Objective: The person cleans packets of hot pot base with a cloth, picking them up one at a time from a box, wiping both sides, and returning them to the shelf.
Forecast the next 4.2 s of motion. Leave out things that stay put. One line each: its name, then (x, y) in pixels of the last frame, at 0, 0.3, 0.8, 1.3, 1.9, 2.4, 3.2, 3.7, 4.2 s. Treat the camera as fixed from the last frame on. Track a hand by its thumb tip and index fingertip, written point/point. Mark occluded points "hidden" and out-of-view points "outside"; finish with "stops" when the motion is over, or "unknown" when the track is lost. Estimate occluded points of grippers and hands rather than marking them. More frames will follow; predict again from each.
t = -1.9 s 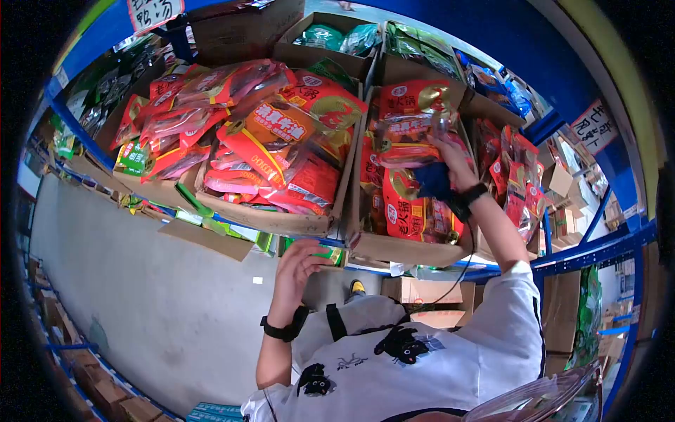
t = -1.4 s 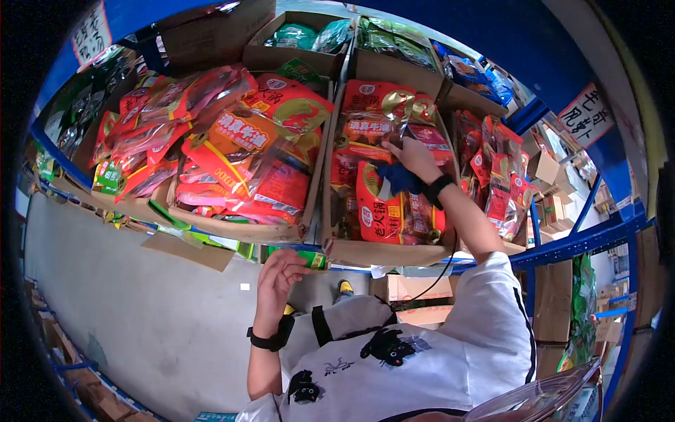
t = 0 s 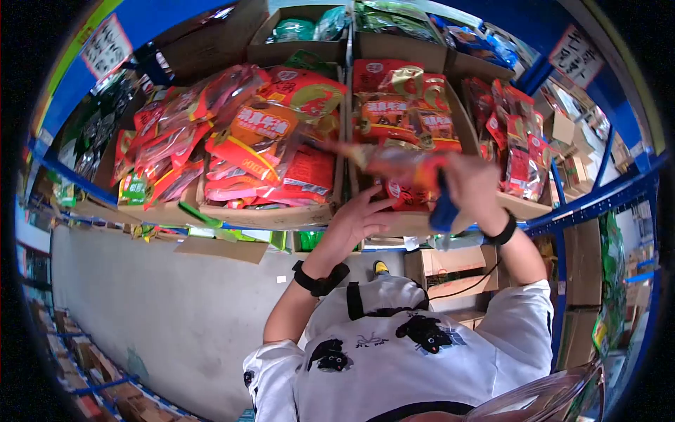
dark blue cloth: (443, 209) (408, 260) (387, 221) (386, 197) (352, 185) (348, 170) (461, 169) (435, 180) (434, 214)
red hot pot base packet: (392, 164) (374, 190) (369, 194) (367, 195) (375, 195) (378, 198) (390, 206) stops
left hand: (365, 196)/(386, 192) (367, 213)/(376, 199) (345, 209)/(371, 206) (336, 212)/(370, 205) (342, 216)/(362, 215) (346, 215)/(365, 217) (350, 217)/(365, 209) stops
right hand: (448, 168)/(448, 164) (415, 240)/(405, 224) (408, 248)/(397, 227) (409, 211)/(396, 189) (366, 212)/(336, 197) (356, 196)/(342, 176) (466, 158)/(456, 142) (447, 184)/(449, 166) (434, 236)/(434, 224)

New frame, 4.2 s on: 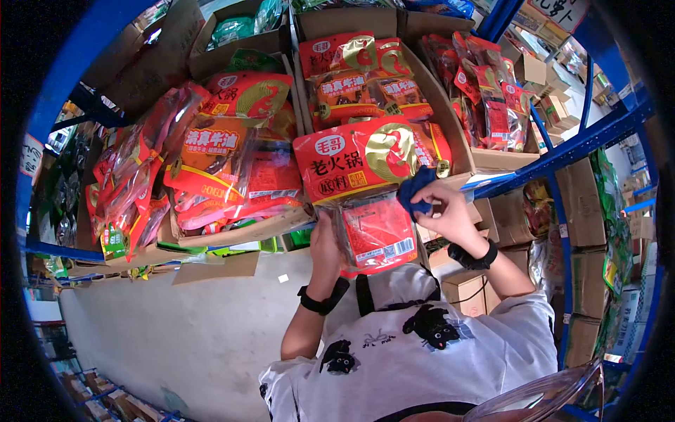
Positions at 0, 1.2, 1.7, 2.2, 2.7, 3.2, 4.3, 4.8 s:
dark blue cloth: (416, 192) (356, 192) (365, 198) (467, 199) (436, 203) (388, 209) (358, 184) (369, 229)
red hot pot base packet: (364, 193) (365, 178) (361, 178) (369, 180) (414, 159) (325, 184) (349, 175) (345, 172)
left hand: (322, 212)/(339, 203) (324, 205)/(349, 190) (316, 201)/(365, 183) (357, 202)/(366, 191) (392, 202)/(386, 175) (313, 197)/(332, 178) (327, 190)/(367, 171) (318, 191)/(371, 176)
right hand: (420, 215)/(417, 203) (361, 243)/(349, 198) (379, 265)/(380, 248) (482, 210)/(481, 213) (475, 213)/(464, 184) (362, 268)/(370, 231) (360, 267)/(352, 211) (394, 277)/(367, 263)

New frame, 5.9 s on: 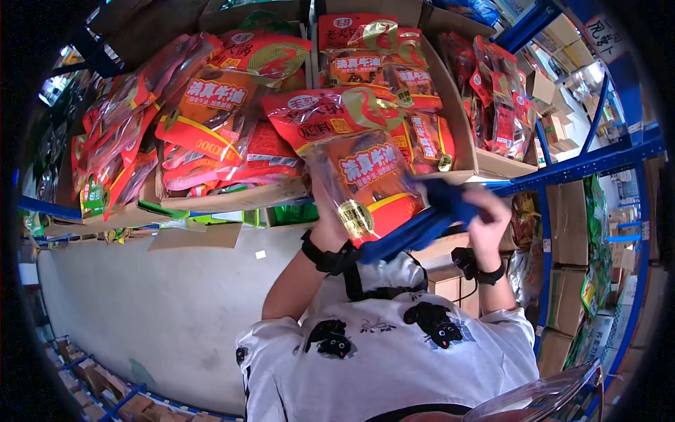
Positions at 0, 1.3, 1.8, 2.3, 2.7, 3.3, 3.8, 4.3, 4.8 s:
dark blue cloth: (427, 216) (479, 180) (357, 154) (437, 175) (332, 150) (437, 175) (419, 236) (445, 187) (469, 131)
red hot pot base packet: (351, 160) hidden hidden hidden (362, 210) (366, 207) (442, 132) (434, 145) (421, 144)
right hand: (465, 205)/(460, 195) (490, 189)/(486, 164) (372, 193)/(355, 169) (430, 150)/(435, 151) (334, 193)/(324, 158) (442, 166)/(444, 162) (448, 192)/(428, 157) (467, 167)/(446, 163) (462, 161)/(478, 115)

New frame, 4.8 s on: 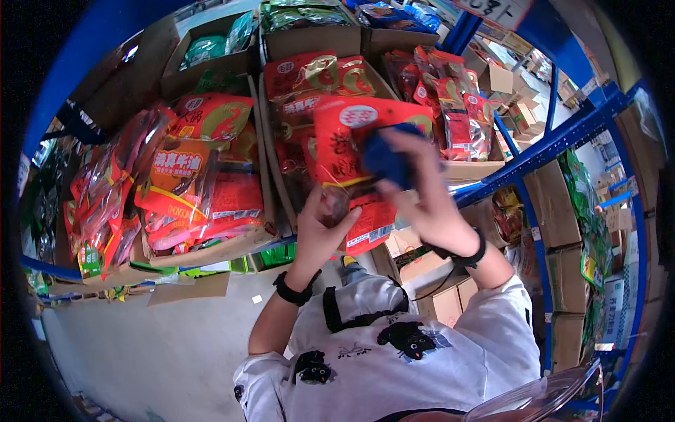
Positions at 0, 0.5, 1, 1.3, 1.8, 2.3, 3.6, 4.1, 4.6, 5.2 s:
dark blue cloth: (388, 156) (408, 185) (405, 214) (402, 169) (390, 154) (394, 145) (392, 128) (441, 209) (397, 179) (350, 233)
red hot pot base packet: (364, 174) (341, 168) (326, 165) (321, 158) stops
red hot pot base packet: (354, 78) (354, 78) (354, 78) (354, 78) (354, 78) (359, 96) (357, 81) (322, 163) (262, 214) (232, 226)
left hand: (361, 212)/(340, 181) (340, 204)/(325, 188) (310, 177)/(304, 160) (306, 185)/(299, 164) (330, 209)/(325, 193) (336, 219)/(331, 197) (341, 223)/(332, 193) (359, 206)/(351, 180) (323, 210)/(310, 192) (305, 205)/(309, 191)
right hand: (389, 186)/(392, 139) (429, 171)/(414, 149) (381, 183)/(372, 170) (382, 128)/(384, 120) (374, 120)/(375, 116) (382, 111)/(389, 111) (384, 98)/(398, 99) (432, 167)/(427, 164) (407, 149)/(401, 139) (370, 251)/(335, 248)

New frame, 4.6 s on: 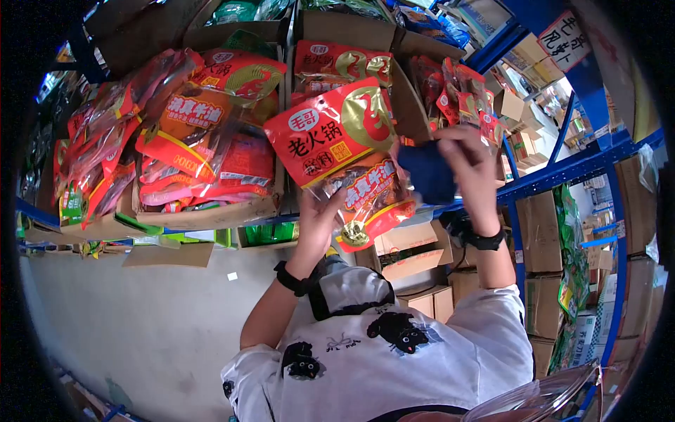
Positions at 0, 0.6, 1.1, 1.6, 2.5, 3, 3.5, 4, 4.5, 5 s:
dark blue cloth: (427, 172) (368, 217) (318, 172) (361, 215) (407, 169) (445, 206) (377, 157) (440, 188) (441, 208) (336, 191)
red hot pot base packet: (345, 164) (341, 161) (339, 173) (338, 166) (353, 168) (365, 169) (377, 188) (380, 187) (401, 133) (322, 135)
left hand: (343, 189)/(331, 169) (325, 181)/(330, 168) (313, 176)/(337, 169) (346, 184)/(342, 174) (346, 196)/(335, 174) (351, 202)/(342, 182) (358, 212)/(342, 179) (357, 212)/(342, 176) (366, 183)/(345, 132) (309, 176)/(336, 159)
right hand: (442, 146)/(438, 135) (382, 239)/(351, 230) (356, 180)/(321, 169) (386, 242)/(352, 246) (419, 183)/(409, 161) (455, 198)/(444, 190) (392, 185)/(367, 160) (448, 167)/(435, 158) (425, 160)/(419, 155) (365, 220)/(341, 201)

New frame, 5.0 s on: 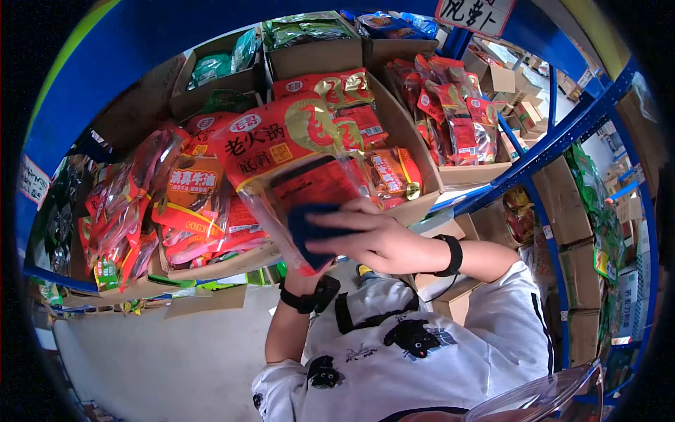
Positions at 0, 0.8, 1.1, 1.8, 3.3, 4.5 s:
dark blue cloth: (314, 230) (333, 268) (341, 201) (414, 194) (388, 217) (359, 180)
red hot pot base packet: (298, 179) (329, 199) (345, 231) (342, 237) hidden (314, 171)
left hand: (298, 218)/(321, 196) (319, 226)/(346, 210) (314, 227)/(352, 221) (304, 245)/(342, 238) unknown
right hand: (347, 250)/(319, 238) (358, 274)/(326, 277) (352, 207)/(326, 190) (421, 188)/(405, 177) (399, 213)/(383, 196) (354, 168)/(356, 151)

